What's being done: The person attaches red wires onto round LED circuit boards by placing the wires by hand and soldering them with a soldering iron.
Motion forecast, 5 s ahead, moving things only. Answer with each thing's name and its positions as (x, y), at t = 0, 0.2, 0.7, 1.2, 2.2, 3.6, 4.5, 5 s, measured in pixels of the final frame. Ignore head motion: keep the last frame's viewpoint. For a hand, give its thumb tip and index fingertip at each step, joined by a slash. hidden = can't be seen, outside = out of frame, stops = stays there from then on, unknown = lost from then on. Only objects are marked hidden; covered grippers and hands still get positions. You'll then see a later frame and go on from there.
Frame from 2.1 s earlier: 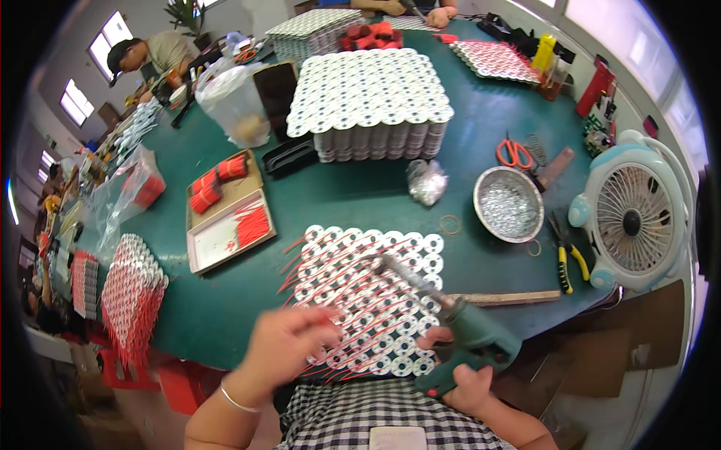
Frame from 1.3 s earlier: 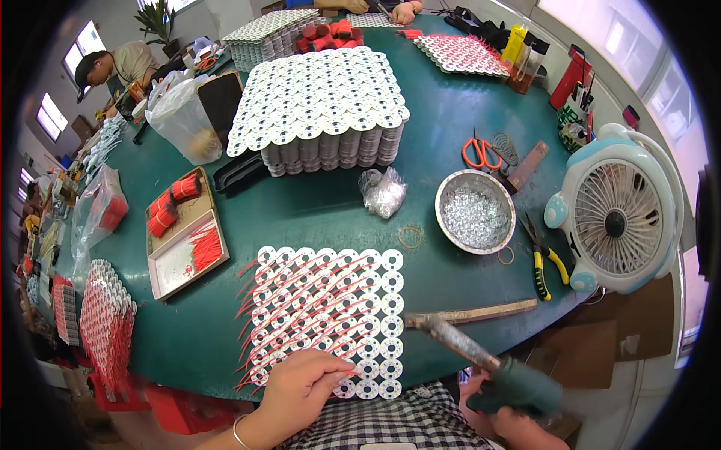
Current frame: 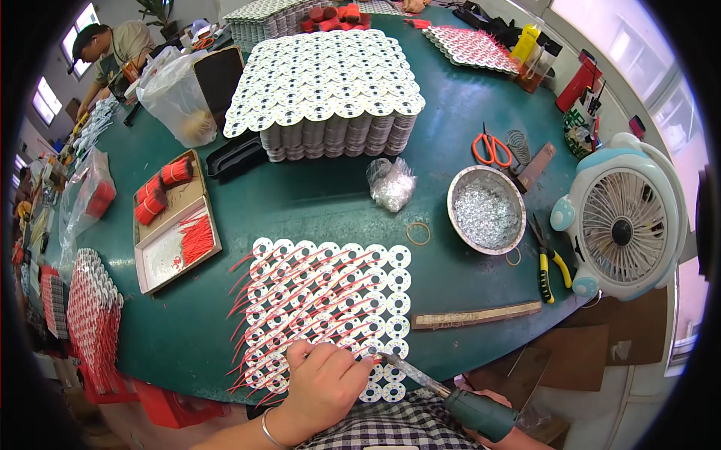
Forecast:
green soldering gun: (464, 405) (468, 405) (481, 403) (467, 406) (461, 405) (468, 406) (489, 408) (461, 416)
small bunch of red wires: (371, 359) (370, 359) (375, 375) (366, 371) (365, 369) (368, 377) (366, 391) (363, 388)
left hand: (362, 372)/(369, 366) (361, 372)/(368, 365) (362, 382)/(364, 376) (361, 382)/(361, 380) (356, 382)/(363, 375) (358, 391)/(364, 386) (353, 401)/(360, 394) (352, 403)/(360, 396)
right hand: (455, 424)/(460, 395) (458, 424)/(461, 399) (459, 426)/(468, 396) (459, 427)/(463, 406) (461, 425)/(457, 411) (461, 428)/(472, 400) (470, 431)/(475, 405) (450, 434)/(462, 409)

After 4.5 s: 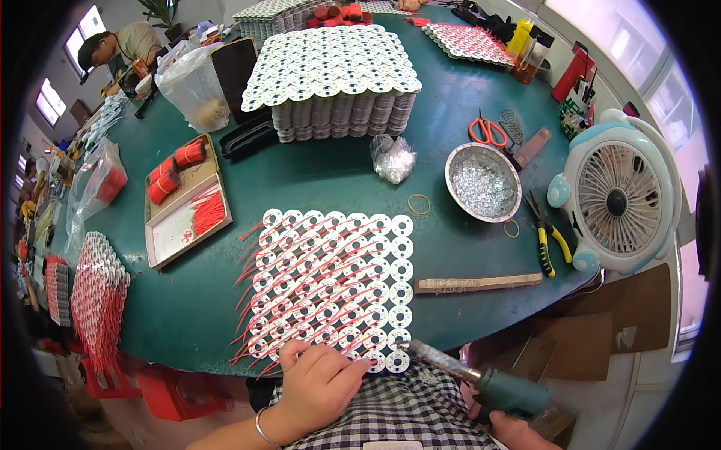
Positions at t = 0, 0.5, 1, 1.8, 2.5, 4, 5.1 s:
green soldering gun: (495, 386) (467, 396) (486, 393) (470, 402) (496, 388) (513, 269) (461, 278)
small bunch of red wires: (371, 362) (367, 360) (366, 360) (372, 368) (369, 368) (368, 226) (367, 233)
left hand: (357, 373)/(364, 365) (357, 377)/(365, 369) (356, 374)/(366, 367) (361, 381)/(367, 374) (359, 380)/(364, 376) (360, 238)/(367, 228) (362, 245)/(364, 236)
right hand: (477, 410)/(480, 384) (456, 416)/(468, 388) (466, 419)/(467, 398) (465, 422)/(469, 402) (489, 415)/(475, 395) (520, 300)/(507, 273) (463, 301)/(462, 281)

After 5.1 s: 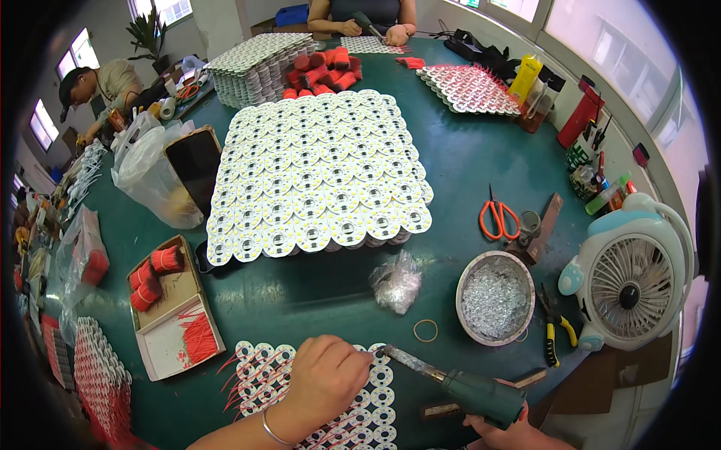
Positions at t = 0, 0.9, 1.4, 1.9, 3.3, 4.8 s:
green soldering gun: (466, 389) (467, 380) (501, 369) (507, 382) (495, 393) (443, 411)
bunch of red wires: hidden hidden hidden (209, 323) (188, 321) (408, 446)
right hand: (468, 412)/(467, 391) (468, 409)/(465, 397) (495, 396)/(485, 378) (498, 410)/(487, 392) (488, 417)/(478, 406) (450, 444)/(430, 415)

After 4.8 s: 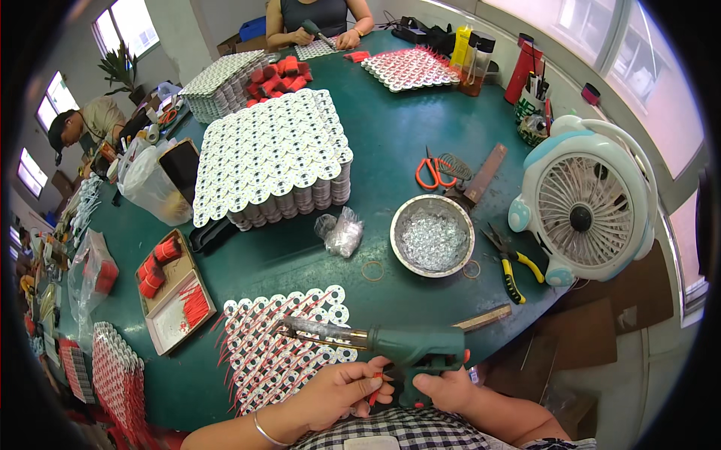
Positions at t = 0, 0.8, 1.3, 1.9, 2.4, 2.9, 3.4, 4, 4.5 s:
green soldering gun: (400, 346) (421, 315) (467, 298) (455, 332) (436, 338) (441, 337) (460, 343) (435, 355) (449, 355)
bunch of red wires: (377, 388) (374, 366) (309, 321) (341, 311) (343, 307) (344, 307) (338, 321) stops
left hand: (378, 379)/(391, 379) (370, 371)/(370, 371) (306, 325)/(311, 313) (335, 318)/(339, 315) (339, 318)/(342, 310) (338, 318)/(343, 311) (327, 325)/(330, 319) (336, 332)/(337, 325) (334, 330)/(337, 324)
right hand: (411, 380)/(392, 353) (435, 349)/(406, 330) (485, 323)/(468, 303) (453, 356)/(447, 348) (437, 359)/(438, 347) (434, 363)/(441, 338) (453, 371)/(449, 350) (435, 377)/(433, 356) (434, 379)/(440, 354)

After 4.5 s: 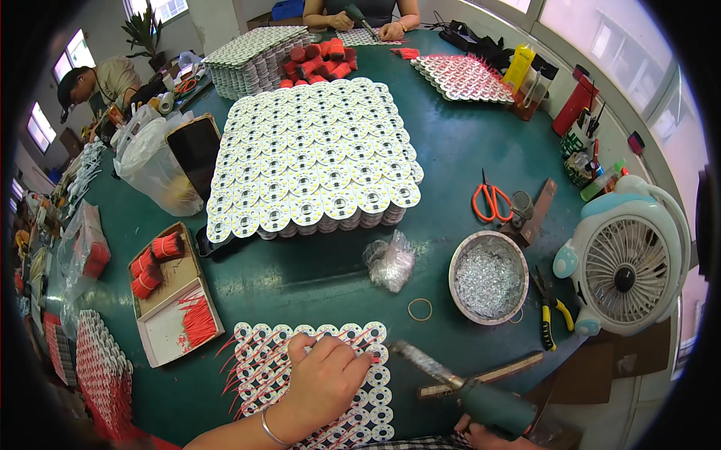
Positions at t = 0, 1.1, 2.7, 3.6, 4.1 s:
green soldering gun: (479, 398) (473, 399) (466, 410) (494, 408) hidden
bunch of red wires: (371, 357) (378, 362) (374, 380) stops
left hand: (362, 366)/(368, 361) (370, 373)/(374, 368) (364, 387)/(368, 385) (366, 393)/(372, 388) (370, 391)/(373, 391)
right hand: (461, 420)/(469, 396) (461, 425)/(462, 418) (455, 439)/(461, 424) (459, 436)/(459, 420) unknown

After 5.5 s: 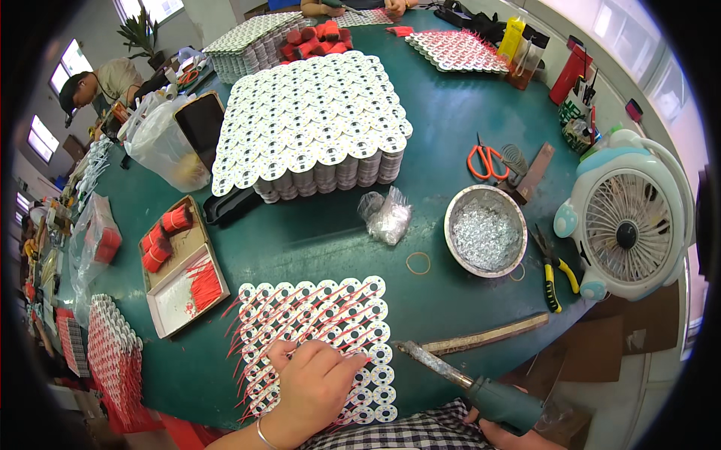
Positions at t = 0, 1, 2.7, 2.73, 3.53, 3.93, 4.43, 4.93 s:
green soldering gun: (488, 396) (468, 398) (474, 403) (473, 402) (489, 412) (481, 417) (465, 417) (475, 420)
bunch of red wires: (365, 358) (377, 358) (379, 362) (378, 361) (352, 379) (369, 390) (369, 383) (368, 381)
left hand: (352, 370)/(360, 363) (361, 366)/(374, 363) (368, 371)/(376, 366) (367, 371)/(376, 365) (337, 391)/(347, 381) (354, 402)/(363, 392) (356, 395)/(367, 388) (357, 396)/(367, 388)
right hand: (466, 418)/(471, 394) (458, 417)/(460, 392) (463, 421)/(468, 401) (462, 422)/(467, 401) (473, 435)/(476, 412) (470, 437)/(472, 416) (457, 433)/(458, 416) (463, 431)/(463, 419)

